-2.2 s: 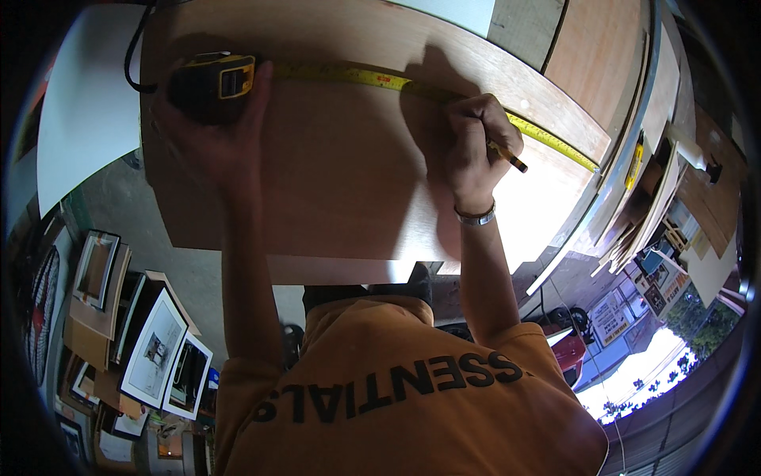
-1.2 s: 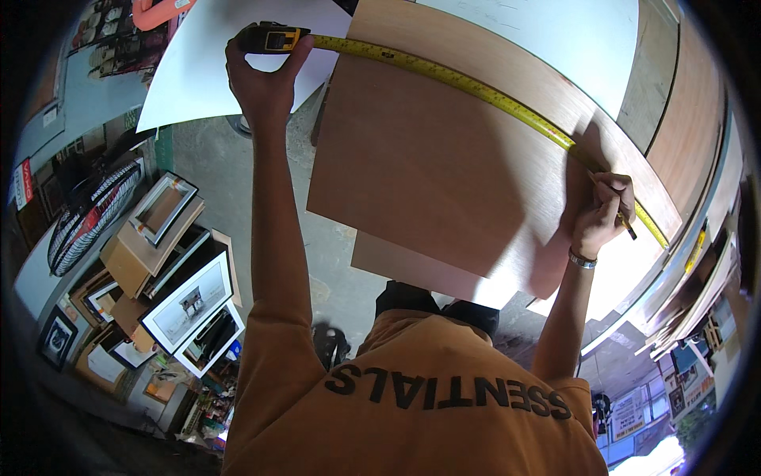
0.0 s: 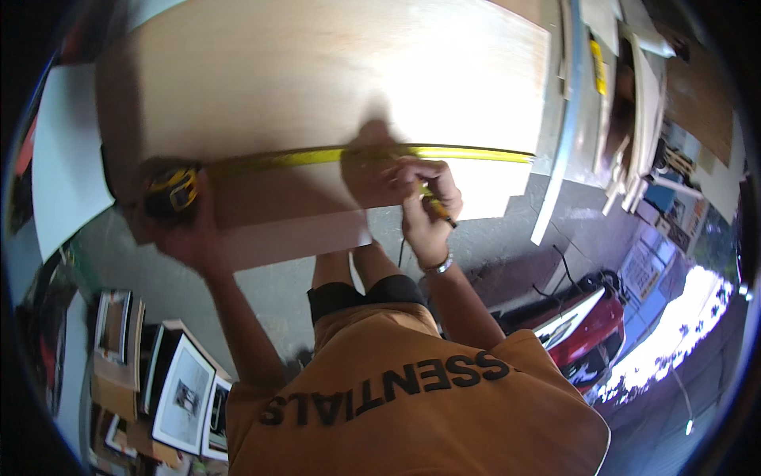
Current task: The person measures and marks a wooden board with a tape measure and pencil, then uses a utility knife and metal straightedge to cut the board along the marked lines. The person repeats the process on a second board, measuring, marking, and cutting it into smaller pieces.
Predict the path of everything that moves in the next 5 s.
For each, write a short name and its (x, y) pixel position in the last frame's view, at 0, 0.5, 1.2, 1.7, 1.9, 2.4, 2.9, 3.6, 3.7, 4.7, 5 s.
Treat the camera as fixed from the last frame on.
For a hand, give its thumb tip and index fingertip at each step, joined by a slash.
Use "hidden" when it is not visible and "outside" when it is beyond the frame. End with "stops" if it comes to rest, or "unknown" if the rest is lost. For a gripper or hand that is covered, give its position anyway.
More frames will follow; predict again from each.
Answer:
yellow and black tape measure: (172, 194) (184, 202) (185, 200) (186, 199) (185, 199) (186, 200) (186, 201) (188, 201) (188, 200) (125, 307) (131, 310)
yellow pencil: (435, 206) (407, 197) (414, 200) (408, 199) (408, 199) (396, 202) (390, 200) (391, 203) (389, 202) (499, 28) outside
large pale plywood board: (333, 107) (333, 107) (333, 107) (333, 107) (333, 107) (333, 107) (333, 107) (333, 107) (333, 107) (317, 115) (322, 122)
left hand: (203, 176)/(151, 183) (216, 182)/(157, 190) (221, 180)/(159, 188) (221, 179)/(160, 187) (221, 179)/(160, 188) (220, 180)/(159, 190) (221, 180)/(160, 189) (223, 180)/(160, 190) (223, 180)/(160, 191) (123, 287)/(124, 296) (123, 292)/(129, 292)
right hand: (404, 174)/(404, 165) (363, 170)/(357, 172) (373, 172)/(363, 170) (368, 173)/(357, 172) (369, 173)/(357, 172) (356, 173)/(350, 176) (348, 172)/(343, 178) (350, 175)/(344, 180) (356, 172)/(350, 177) (448, 43)/(476, 17) (353, 3)/outside

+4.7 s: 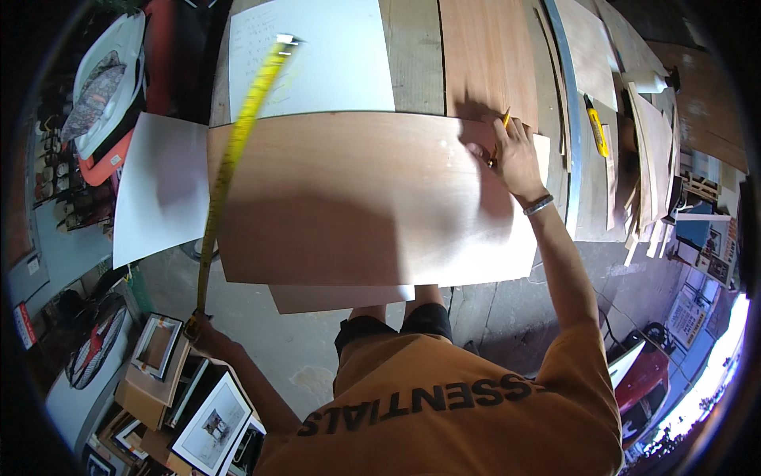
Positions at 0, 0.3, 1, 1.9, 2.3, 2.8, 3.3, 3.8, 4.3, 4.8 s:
yellow and black tape measure: (196, 326) (200, 330) (184, 236) (245, 174) (263, 157) (271, 154) (270, 156) (270, 157) (282, 158) (288, 158)
yellow pencil: (503, 126) (427, 99) hidden (560, 211) (568, 219) (507, 178) (496, 165) (492, 164) (497, 164) (499, 171)
large pale plywood board: (375, 196) (386, 202) (475, 123) (484, 134) stops
left hand: (199, 310)/(196, 317) (197, 314)/(200, 316) (200, 224)/(179, 228) (271, 164)/(231, 164) (290, 148)/(246, 149) (299, 146)/(252, 145) (302, 147)/(251, 147) (296, 147)/(250, 145) (308, 153)/(259, 148) (313, 153)/(267, 149)
right hand: (466, 145)/(486, 119) (397, 124)/(413, 109) (565, 134)/(561, 144) (562, 191)/(557, 203) (576, 196)/(572, 186) (483, 156)/(483, 148) (467, 150)/(459, 147) (462, 148)/(455, 148) (467, 152)/(459, 150) (470, 159)/(465, 158)

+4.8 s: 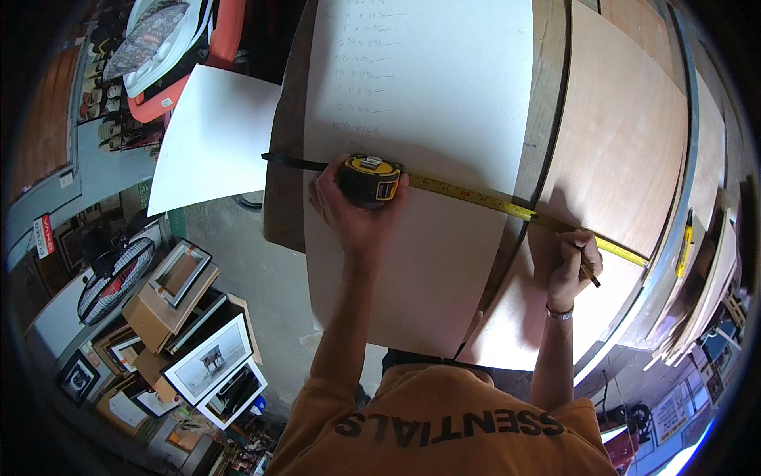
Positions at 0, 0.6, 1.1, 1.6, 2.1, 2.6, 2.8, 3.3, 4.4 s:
yellow and black tape measure: (371, 178) (354, 176) (347, 173) (345, 172) (344, 173) (353, 169) (349, 258) (339, 275) (340, 277)
yellow pencil: (589, 274) (584, 271) (584, 271) (584, 271) (584, 271) (606, 321) (544, 363) (528, 358) (518, 353)
left hand: (402, 179)/(347, 160) (392, 177)/(332, 157) (387, 169)/(329, 156) (382, 169)/(326, 154) (380, 169)/(326, 153) (384, 176)/(333, 161) (377, 251)/(332, 238) (369, 271)/(323, 258) (369, 274)/(324, 260)
right hand: (567, 247)/(562, 243) (562, 242)/(555, 237) (564, 240)/(557, 238) (563, 240)/(553, 232) (565, 240)/(557, 241) (584, 295)/(579, 299) (527, 341)/(523, 339) (514, 331)/(512, 327) (502, 328)/(497, 325)

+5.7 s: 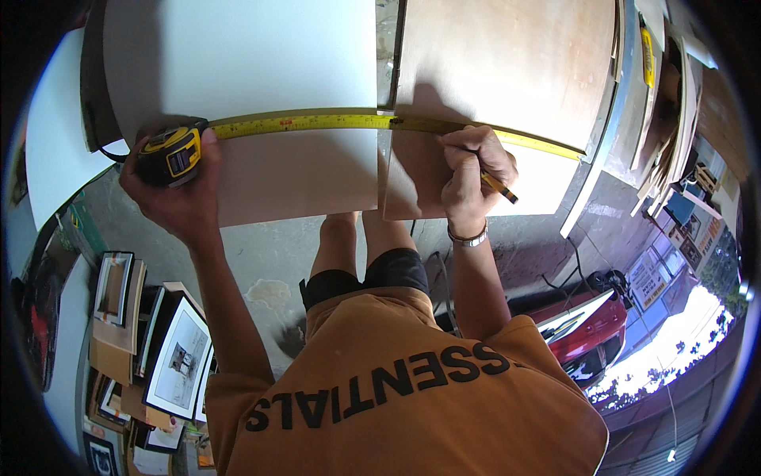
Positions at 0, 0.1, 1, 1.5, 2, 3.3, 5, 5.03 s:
yellow and black tape measure: (170, 155) (170, 155) (170, 154) (194, 159) (429, 136) (653, 114) stops
yellow pencil: (496, 184) (495, 183) (492, 185) (677, 304) (648, 244) (664, 54) (657, 57) (657, 57)
large pale plywood board: (502, 62) (502, 62) (502, 62) (502, 62) (502, 62) outside (391, 27) (393, 27)
yellow utility knife: (648, 54) (648, 54) (648, 54) (648, 54) (648, 54) (654, 28) (428, 245) (423, 241)
long metal straightedge: (623, 77) (623, 77) (623, 77) (623, 77) (623, 77) (623, 77) outside outside
left hand: (211, 133)/(145, 140) (212, 132)/(145, 140) (210, 132)/(146, 139) (233, 147)/(162, 146) (508, 195)/(489, 146) (171, 361)/(159, 288) outside outside
right hand: (456, 149)/(445, 142) (455, 148)/(444, 142) (453, 149)/(440, 143) (695, 323)/(702, 263) (586, 272)/(635, 208) (634, 18)/(643, 23) (403, 233)/(428, 230) (398, 233)/(423, 230)

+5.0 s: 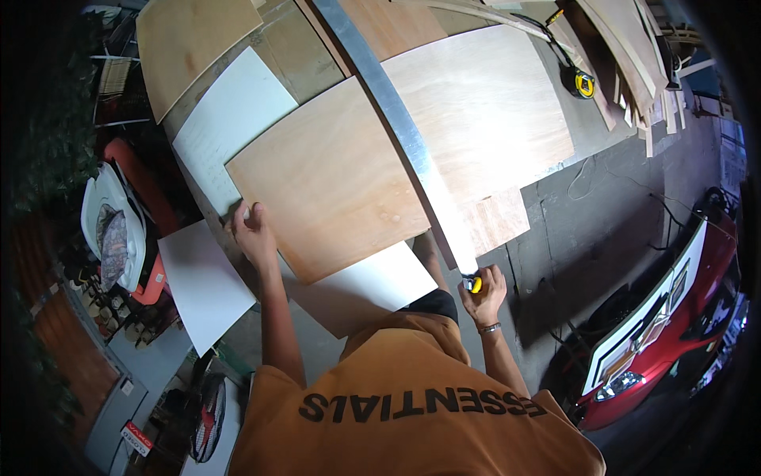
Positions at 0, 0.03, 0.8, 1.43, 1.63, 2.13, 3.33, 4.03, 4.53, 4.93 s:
yellow utility knife: (473, 284) (471, 283) (466, 283) (468, 281) (468, 283) (469, 280) (395, 69) (410, 113) (466, 233) (390, 66)
long metal straightedge: (402, 129) (400, 129) (412, 152) (403, 152) (411, 149) (411, 149) (401, 114) (401, 112) (406, 121) (406, 118)
left hand: (254, 203)/(238, 199) (254, 205)/(234, 202) (417, 167)/(385, 93) unknown
right hand: (464, 282)/(478, 274) (462, 284)/(476, 275) (455, 289)/(468, 264) (458, 285)/(470, 263) (456, 289)/(469, 264) (457, 282)/(470, 263) (405, 75)/(401, 64) (413, 113)/(413, 101) (477, 236)/(475, 216) (395, 64)/(394, 51)

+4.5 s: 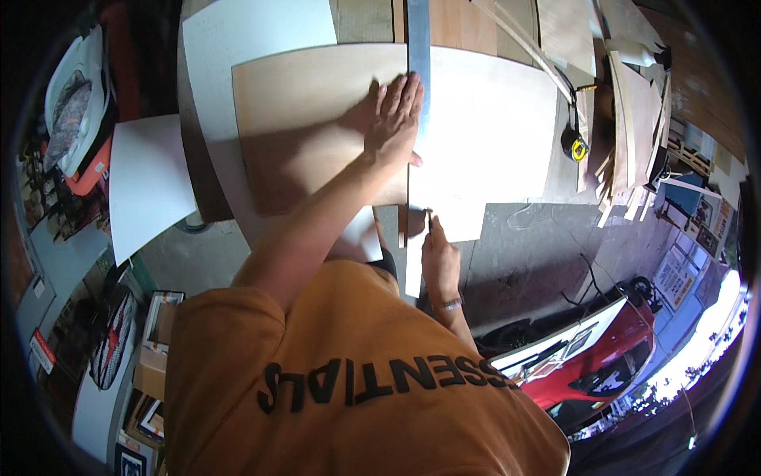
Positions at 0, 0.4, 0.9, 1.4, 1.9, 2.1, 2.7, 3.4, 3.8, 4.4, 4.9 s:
yellow utility knife: (430, 226) (436, 57) (436, 63) (433, 60) (426, 210) (442, 249) (491, 257) (432, 61) (439, 61) (437, 158) (447, 204)
long metal straightedge: (419, 107) (420, 105) (420, 109) (420, 113) (417, 122) (415, 118) (516, 126) (538, 113) stops
left hand: (416, 164)/(417, 85) (417, 163)/(417, 84) (416, 161)/(419, 84) (414, 161)/(418, 82) (412, 158)/(416, 81) (413, 156)/(410, 78) (524, 148)/(511, 95) (400, 110)/(403, 83) (406, 108)/(407, 87) (407, 103)/(409, 84) (407, 101)/(410, 82)
right hand: (433, 231)/(437, 214) (437, 55)/(441, 43) (435, 64)/(435, 57) (435, 59)/(433, 58) (429, 216)/(433, 196) (435, 250)/(443, 240) (483, 252)/(494, 256) (435, 70)/(438, 69) (437, 67)/(440, 71) (433, 160)/(439, 171) (442, 206)/(448, 211)

